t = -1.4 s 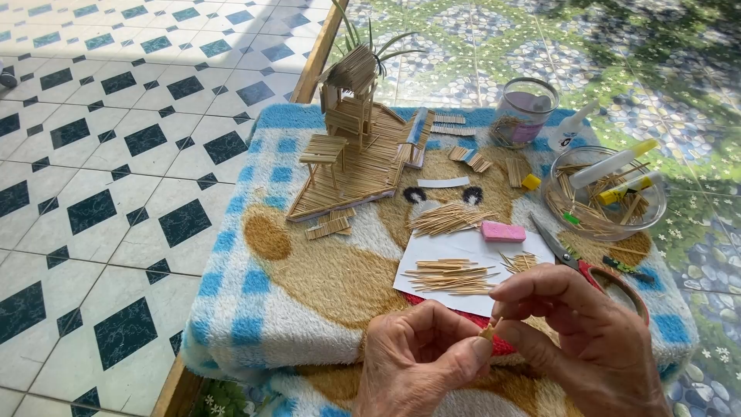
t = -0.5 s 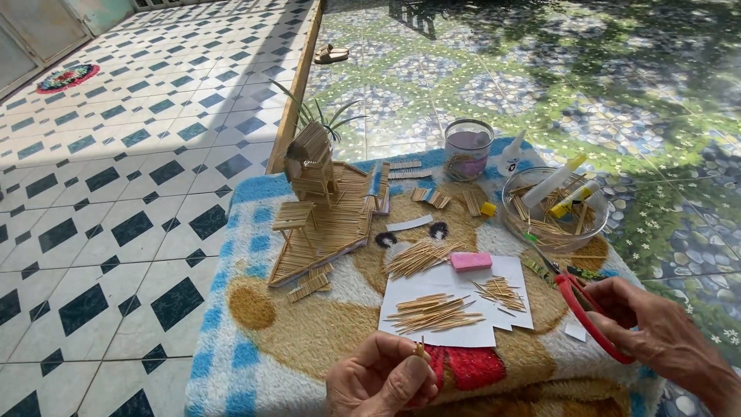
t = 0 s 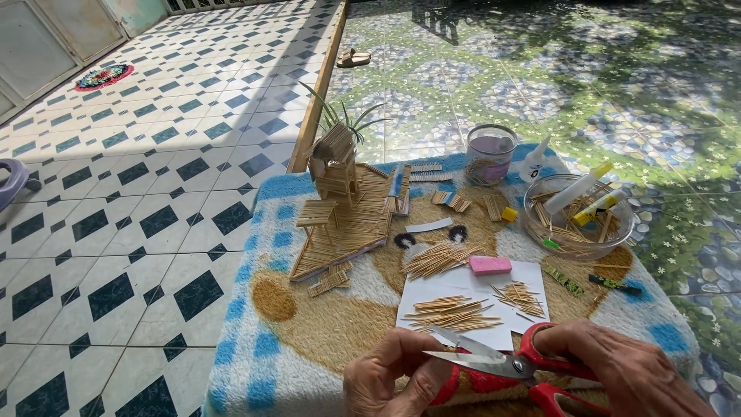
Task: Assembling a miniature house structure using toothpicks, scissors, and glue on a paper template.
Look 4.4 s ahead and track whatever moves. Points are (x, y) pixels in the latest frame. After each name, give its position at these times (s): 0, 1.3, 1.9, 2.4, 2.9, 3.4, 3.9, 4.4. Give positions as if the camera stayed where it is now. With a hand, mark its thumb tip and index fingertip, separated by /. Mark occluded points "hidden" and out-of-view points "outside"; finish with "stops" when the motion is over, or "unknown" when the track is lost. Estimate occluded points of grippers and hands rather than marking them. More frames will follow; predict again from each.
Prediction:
red-handled scissors: (527, 367) (493, 361) (500, 371) (499, 381) (500, 385) (517, 394) (527, 398) (528, 392)
small glued toothpick piece: (456, 351) (456, 356) (466, 369) (469, 369) (471, 381) (482, 384) stops
left hand: (444, 360)/(443, 348) (459, 356)/(439, 362) (468, 370)/(448, 369) (457, 381)/(452, 370) (460, 383)/(445, 392) (479, 375)/(455, 395) (502, 390)/(473, 390) (487, 381)/(465, 394)
right hand: (545, 390)/(529, 347) (507, 385)/(493, 338) (518, 411)/(498, 346) (516, 411)/(507, 361) (512, 416)/(506, 352) (530, 411)/(529, 374) (544, 403)/(547, 399) (534, 409)/(533, 381)

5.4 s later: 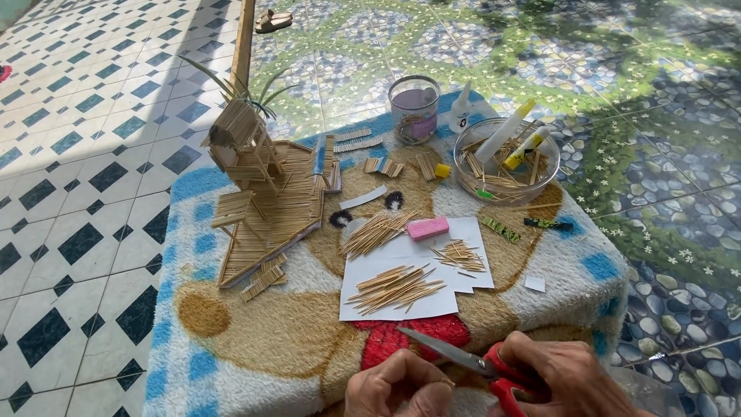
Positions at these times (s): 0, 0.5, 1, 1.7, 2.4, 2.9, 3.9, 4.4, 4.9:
red-handled scissors: (491, 367) (516, 236) stops
pink sanding block: (427, 228) (427, 228) (430, 235) (417, 298) (418, 322) (418, 333) (520, 291) (506, 246) (501, 248)
small glued toothpick piece: (447, 383) (415, 364) (396, 351) (400, 362) (404, 371) (406, 365) hidden hidden hidden
left hand: (448, 389)/(445, 388) (418, 368)/(417, 367) (399, 360)/(398, 353) (402, 369)/(402, 367) (406, 377)/(404, 373) (403, 366)/(406, 369) (453, 250)/(459, 249) (403, 303)/(383, 262) (379, 314)/(369, 274)
right hand: (493, 385)/(504, 375) (518, 252)/(543, 235) (437, 248)/(428, 225) (425, 312)/(407, 288) (431, 328)/(408, 306) (432, 338)/(408, 312) (527, 305)/(520, 282) (509, 261)/(514, 238) (422, 311)/(403, 254)

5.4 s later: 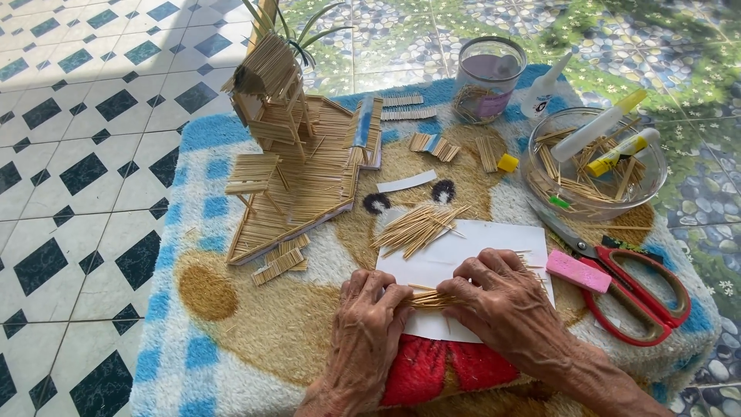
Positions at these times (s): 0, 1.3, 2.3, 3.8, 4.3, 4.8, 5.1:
fanned bunch of toothpicks: (419, 227) (419, 227) (419, 227) (416, 226) (404, 220) (406, 214) (406, 214)
left hand: (416, 306)/(407, 292) (381, 179)/(383, 173) stops
right hand: (440, 309)/(443, 290) (470, 311)/(465, 279) (461, 225)/(463, 218) (429, 201)/(442, 201) (414, 205)/(425, 203) (427, 311)/(427, 276) (486, 307)/(476, 279)

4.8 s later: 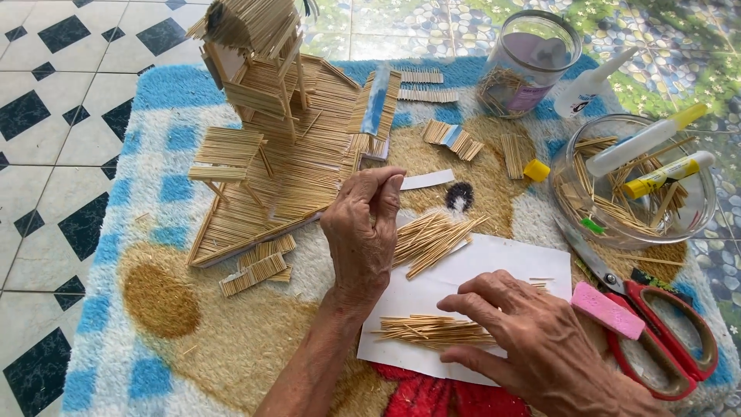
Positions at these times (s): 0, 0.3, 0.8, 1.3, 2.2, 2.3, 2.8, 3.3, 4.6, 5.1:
fanned bunch of toothpicks: (432, 239) (432, 239) (432, 239) (432, 239) (420, 240) (419, 239) (424, 234) (431, 233) (417, 242) (449, 232)
right hand: (440, 354)/(443, 308) (509, 352)/(499, 315) (498, 312)/(505, 318) (460, 272)/(434, 222) (428, 251)/(411, 226) (425, 244)/(412, 228) (433, 213)/(418, 217) (473, 232)/(476, 229) (429, 240)/(426, 224) (665, 175)/(661, 180)

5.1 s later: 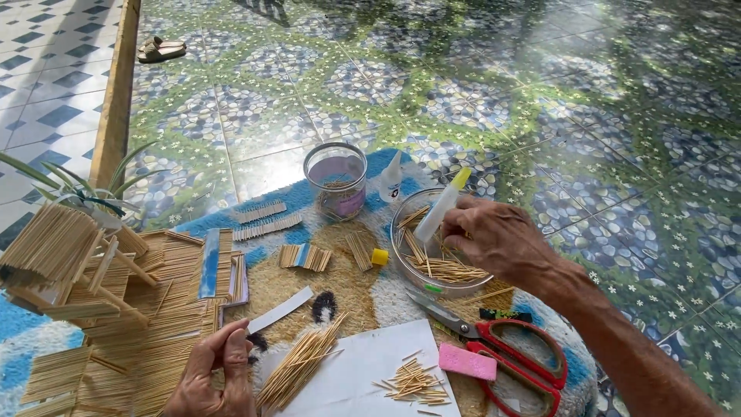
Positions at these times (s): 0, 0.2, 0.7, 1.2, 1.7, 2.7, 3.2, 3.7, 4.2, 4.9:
fanned bunch of toothpicks: (301, 363) (301, 363) (301, 363) (282, 380) (282, 362) (420, 239) (432, 266) stops
left hand: (240, 334)/(243, 319) (241, 333)/(245, 318) (242, 333)/(243, 325) (225, 339)/(232, 330) (226, 336)/(234, 330) (216, 340)/(228, 327) (222, 336)/(234, 326) (225, 337)/(237, 325) (228, 333)/(233, 322) (215, 342)/(226, 330)
right hand: (452, 239)/(454, 242) (464, 247)/(474, 258) (390, 305)/(389, 303) (293, 386)/(278, 361) (294, 351)/(298, 342) (445, 242)/(452, 253) (440, 248)/(447, 251) (365, 282)/(372, 287) (409, 243)/(412, 247) (302, 327)/(308, 326)

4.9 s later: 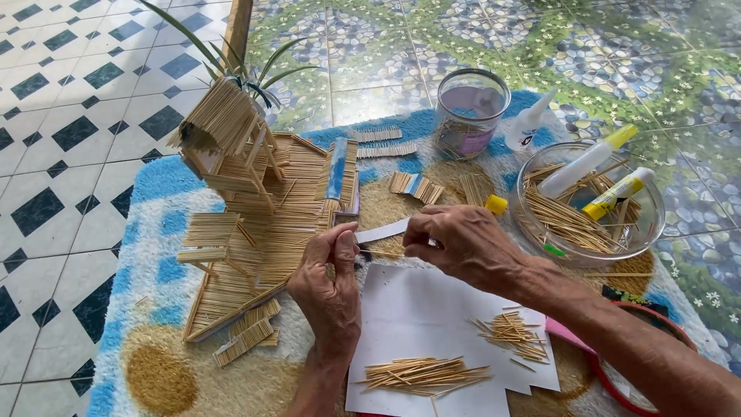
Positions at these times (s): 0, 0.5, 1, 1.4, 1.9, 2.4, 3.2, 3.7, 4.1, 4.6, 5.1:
pile of long toothpicks: (424, 375) (424, 375) (424, 375) (424, 375) (424, 375) (424, 375) (407, 376) (398, 392) outside stops
left hand: (344, 233)/(352, 227) (352, 233)/(360, 229) (357, 234)/(365, 232) (357, 235)/(365, 232) (361, 234)/(368, 231) (361, 235)/(368, 233) (360, 238)/(367, 237) (358, 359)/(364, 347) outside/(401, 416) outside outside
right hand: (410, 247)/(415, 248) (555, 209)/(558, 213) (540, 317)/(531, 308) (498, 309)/(472, 325) (523, 366)/(520, 322) (509, 355)/(507, 327) (440, 380)/(441, 363) (430, 386)/(439, 379) outside outside outside

